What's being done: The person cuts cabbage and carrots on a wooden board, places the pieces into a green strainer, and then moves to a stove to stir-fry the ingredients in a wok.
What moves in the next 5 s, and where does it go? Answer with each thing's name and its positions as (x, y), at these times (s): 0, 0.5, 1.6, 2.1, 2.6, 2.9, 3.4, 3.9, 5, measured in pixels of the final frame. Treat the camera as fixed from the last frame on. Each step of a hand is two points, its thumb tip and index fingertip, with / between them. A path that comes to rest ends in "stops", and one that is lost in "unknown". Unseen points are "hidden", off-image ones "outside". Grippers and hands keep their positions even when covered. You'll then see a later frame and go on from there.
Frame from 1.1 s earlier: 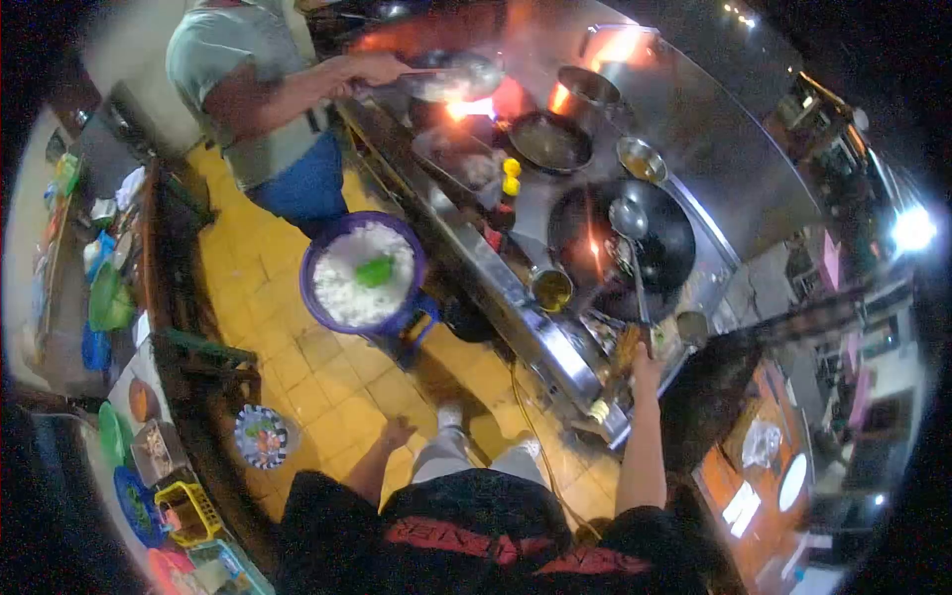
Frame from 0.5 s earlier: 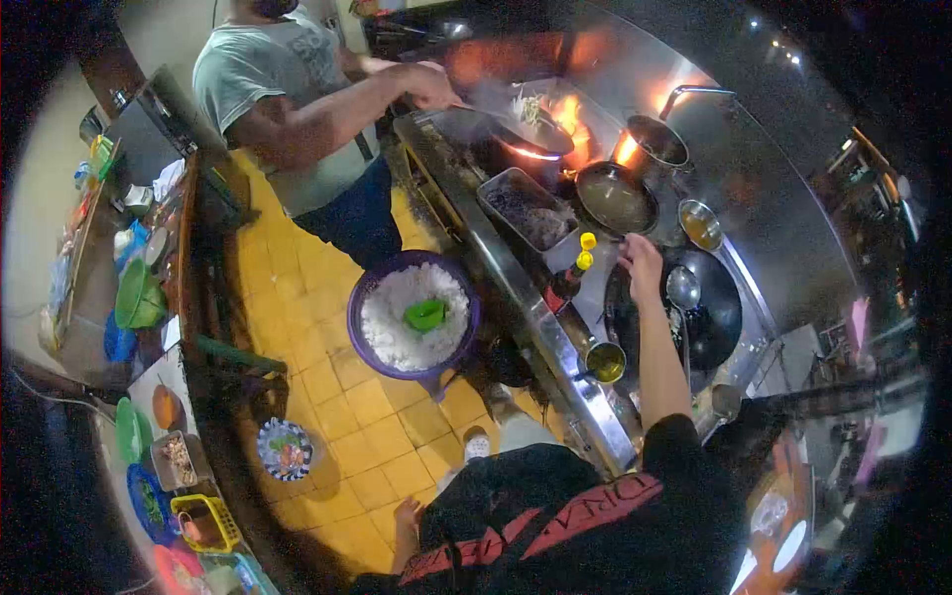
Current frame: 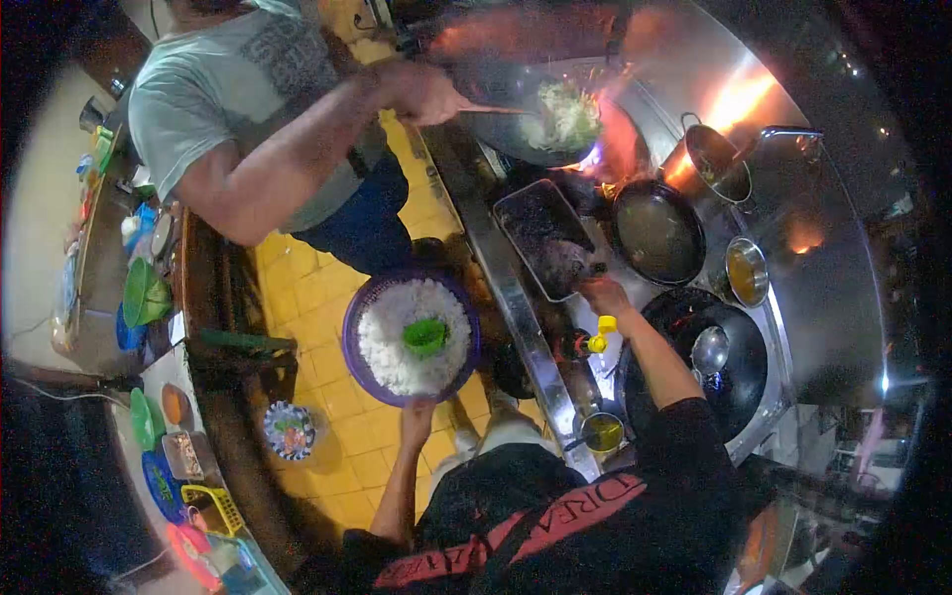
rectangular metal tray of chopped onions: (546, 239) (562, 271) stops
handful of sliced red onion: hidden hidden (567, 255) (581, 249) (574, 259) (666, 305) hidden hidden hidden
left hand: (433, 403)/(428, 399) (551, 332)/(540, 321) (514, 392)/(509, 392) (469, 412)/(464, 408) (434, 440)/(435, 442) (422, 441)/(422, 442) (430, 438)/(430, 440) (423, 461)/(422, 461) (425, 458)/(428, 460)
right hand: (589, 296)/(579, 290) (588, 322)/(578, 316) (560, 255)/(560, 257) (591, 233)/(582, 230) (575, 254)/(572, 248) (678, 309)/(670, 297) (641, 328)/(634, 321) (587, 321)/(580, 303) (565, 320)/(547, 312)

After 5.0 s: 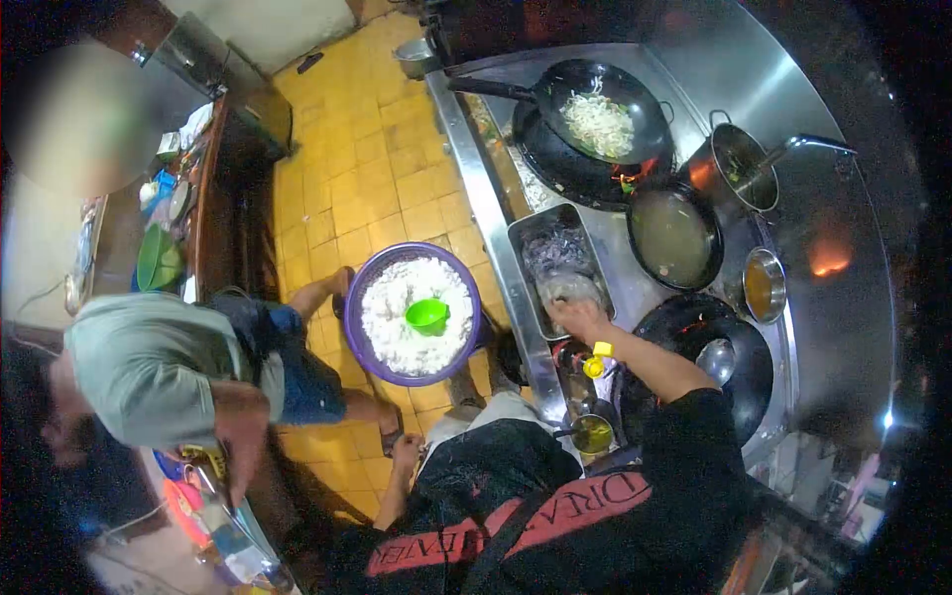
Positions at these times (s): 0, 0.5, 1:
right hand: (567, 314)/(549, 304) (572, 314)/(561, 305) (595, 294)/(591, 288)

